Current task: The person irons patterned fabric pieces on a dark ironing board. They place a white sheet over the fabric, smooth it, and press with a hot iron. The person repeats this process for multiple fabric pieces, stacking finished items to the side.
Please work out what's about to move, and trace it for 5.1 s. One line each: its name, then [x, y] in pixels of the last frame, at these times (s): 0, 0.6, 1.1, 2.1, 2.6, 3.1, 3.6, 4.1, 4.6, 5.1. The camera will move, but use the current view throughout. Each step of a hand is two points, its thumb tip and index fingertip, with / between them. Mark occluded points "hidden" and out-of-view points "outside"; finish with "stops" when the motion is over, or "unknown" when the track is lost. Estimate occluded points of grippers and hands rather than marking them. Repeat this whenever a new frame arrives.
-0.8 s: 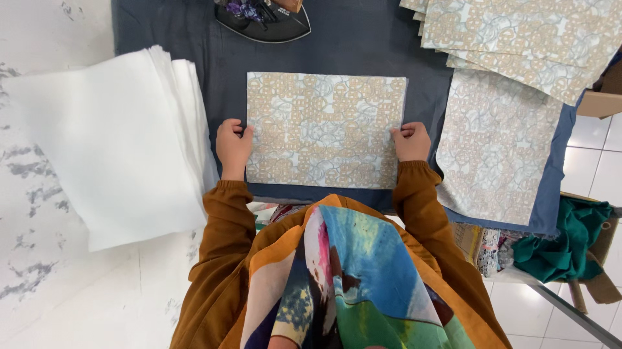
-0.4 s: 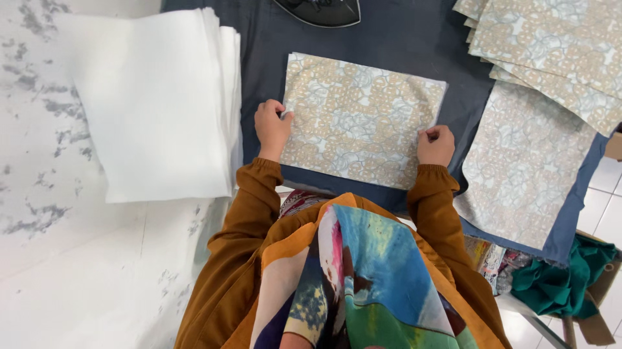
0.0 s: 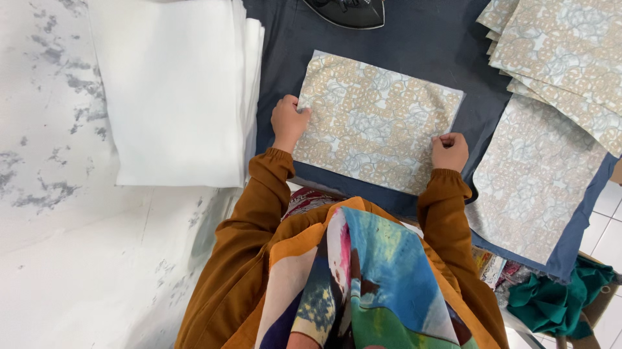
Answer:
left hand: [308, 111]/[299, 105] [306, 101]/[296, 113] [315, 96]/[303, 102] [305, 78]/[301, 65] [307, 112]/[303, 102] [312, 103]/[306, 101] [310, 103]/[293, 94] [308, 104]/[294, 94] [309, 103]/[293, 95] [305, 121]/[290, 110]
right hand: [435, 138]/[443, 142] [438, 138]/[444, 141] [439, 138]/[445, 141] [439, 137]/[446, 141] [439, 136]/[447, 139] [439, 137]/[446, 140] [439, 136]/[447, 140] [440, 137]/[447, 142] [440, 139]/[448, 142] [432, 154]/[448, 153]

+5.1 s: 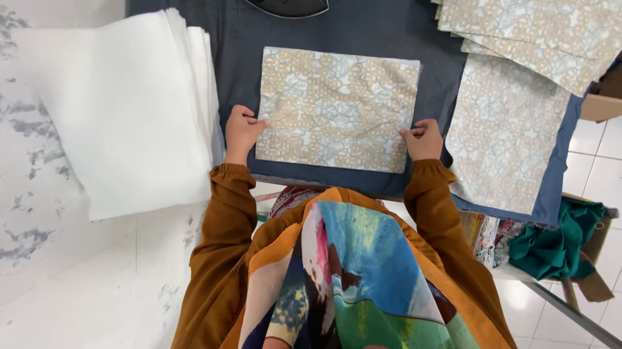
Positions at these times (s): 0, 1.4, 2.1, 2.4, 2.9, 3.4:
left hand: [269, 122]/[251, 114] [292, 76]/[278, 59] [289, 72]/[278, 49] [339, 139]/[339, 110] [297, 102]/[287, 77] [292, 70]/[276, 43]
right hand: [403, 129]/[419, 125] [414, 62]/[418, 51] [384, 94]/[393, 68] [366, 103]/[378, 70] [374, 123]/[393, 90] [388, 93]/[406, 65]

